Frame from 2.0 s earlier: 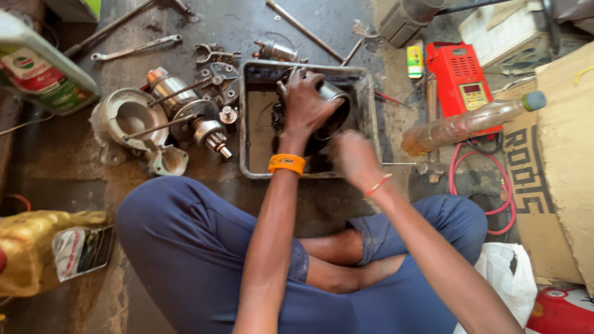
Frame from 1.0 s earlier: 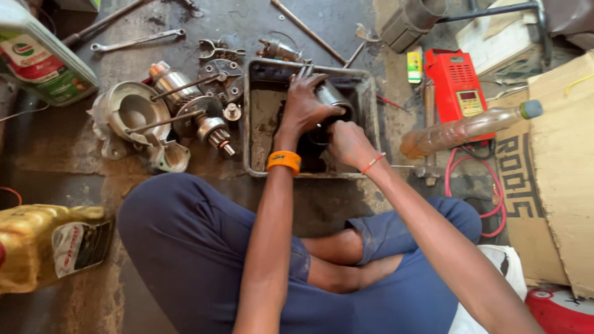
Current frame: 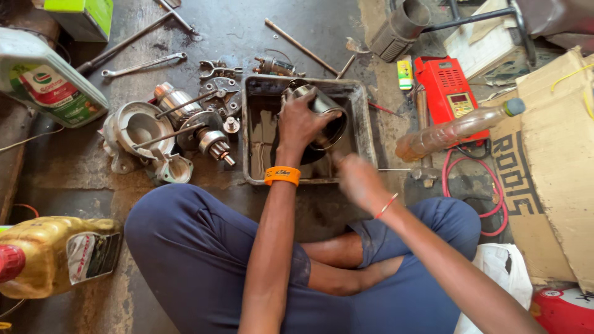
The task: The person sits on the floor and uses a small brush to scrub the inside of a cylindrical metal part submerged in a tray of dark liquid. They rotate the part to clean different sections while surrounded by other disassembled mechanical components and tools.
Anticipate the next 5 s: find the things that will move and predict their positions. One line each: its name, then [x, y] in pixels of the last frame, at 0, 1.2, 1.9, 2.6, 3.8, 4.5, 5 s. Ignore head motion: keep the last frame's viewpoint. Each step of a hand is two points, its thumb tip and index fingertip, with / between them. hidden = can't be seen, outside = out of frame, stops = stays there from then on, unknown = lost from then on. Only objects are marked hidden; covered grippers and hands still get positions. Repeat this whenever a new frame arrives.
dark cylindrical metal motor housing: [322, 114] [322, 124] [336, 128] [346, 130] [320, 125] [318, 121] [317, 120]
small cleaning brush: [338, 160] [346, 163] [364, 172] [365, 178] [336, 174] [331, 151] [329, 157]
left hand: [338, 117]/[310, 88] [330, 157]/[323, 101] [329, 164]/[325, 100] [338, 168]/[322, 102] [329, 146]/[300, 89] [329, 130]/[290, 86] [330, 134]/[292, 87]
right hand: [350, 164]/[339, 149] [343, 167]/[340, 161] [377, 184]/[365, 172] [380, 194]/[368, 179] [349, 175]/[341, 168] [341, 158]/[337, 157] [333, 171]/[330, 164]

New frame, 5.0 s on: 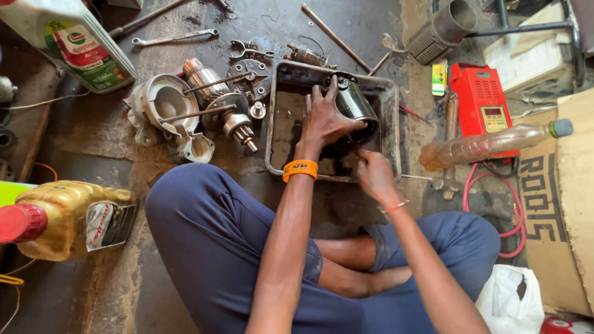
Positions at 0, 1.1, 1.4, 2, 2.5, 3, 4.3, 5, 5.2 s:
dark cylindrical metal motor housing: [352, 111] [351, 110] [354, 106] [353, 108] [353, 108] [353, 108] [366, 120] stops
small cleaning brush: [358, 151] [352, 149] [355, 153] [360, 153] [354, 163] [358, 164] [383, 184] [379, 171] [369, 177]
left hand: [363, 127]/[330, 73] [363, 129]/[332, 73] [364, 124]/[334, 69] [363, 115]/[325, 69] [362, 115]/[326, 69] [364, 118]/[329, 69] [364, 153]/[373, 97] [363, 150]/[365, 89] [368, 143]/[366, 88]
right hand: [361, 166]/[358, 159] [359, 162]/[354, 156] [363, 170]/[359, 159] [365, 176]/[360, 172] [364, 180]/[360, 168] [368, 183]/[362, 177] [396, 197]/[387, 183] [394, 182]/[388, 173] [382, 186]/[379, 175]

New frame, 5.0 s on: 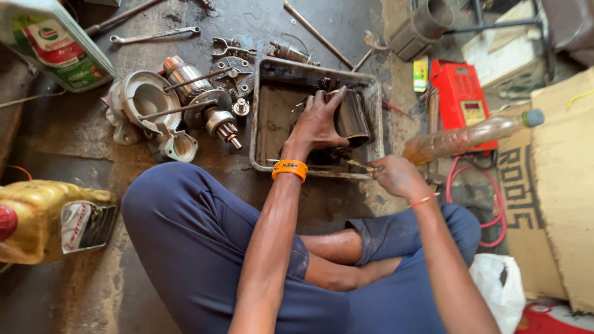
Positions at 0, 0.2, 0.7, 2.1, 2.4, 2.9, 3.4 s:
small cleaning brush: [362, 166] [352, 172] [363, 158] [379, 169] [363, 154] [387, 141] [414, 140]
left hand: [345, 146]/[343, 86] [349, 138]/[344, 84] [337, 111]/[325, 77] [340, 112]/[332, 79] [340, 124]/[326, 78] [344, 123]/[339, 82] [345, 116]/[332, 79]
right hand: [377, 176]/[371, 168] [365, 180]/[361, 170] [375, 170]/[369, 161] [389, 173]/[383, 167] [364, 163]/[357, 156] [407, 159]/[395, 148] [426, 156]/[412, 132]

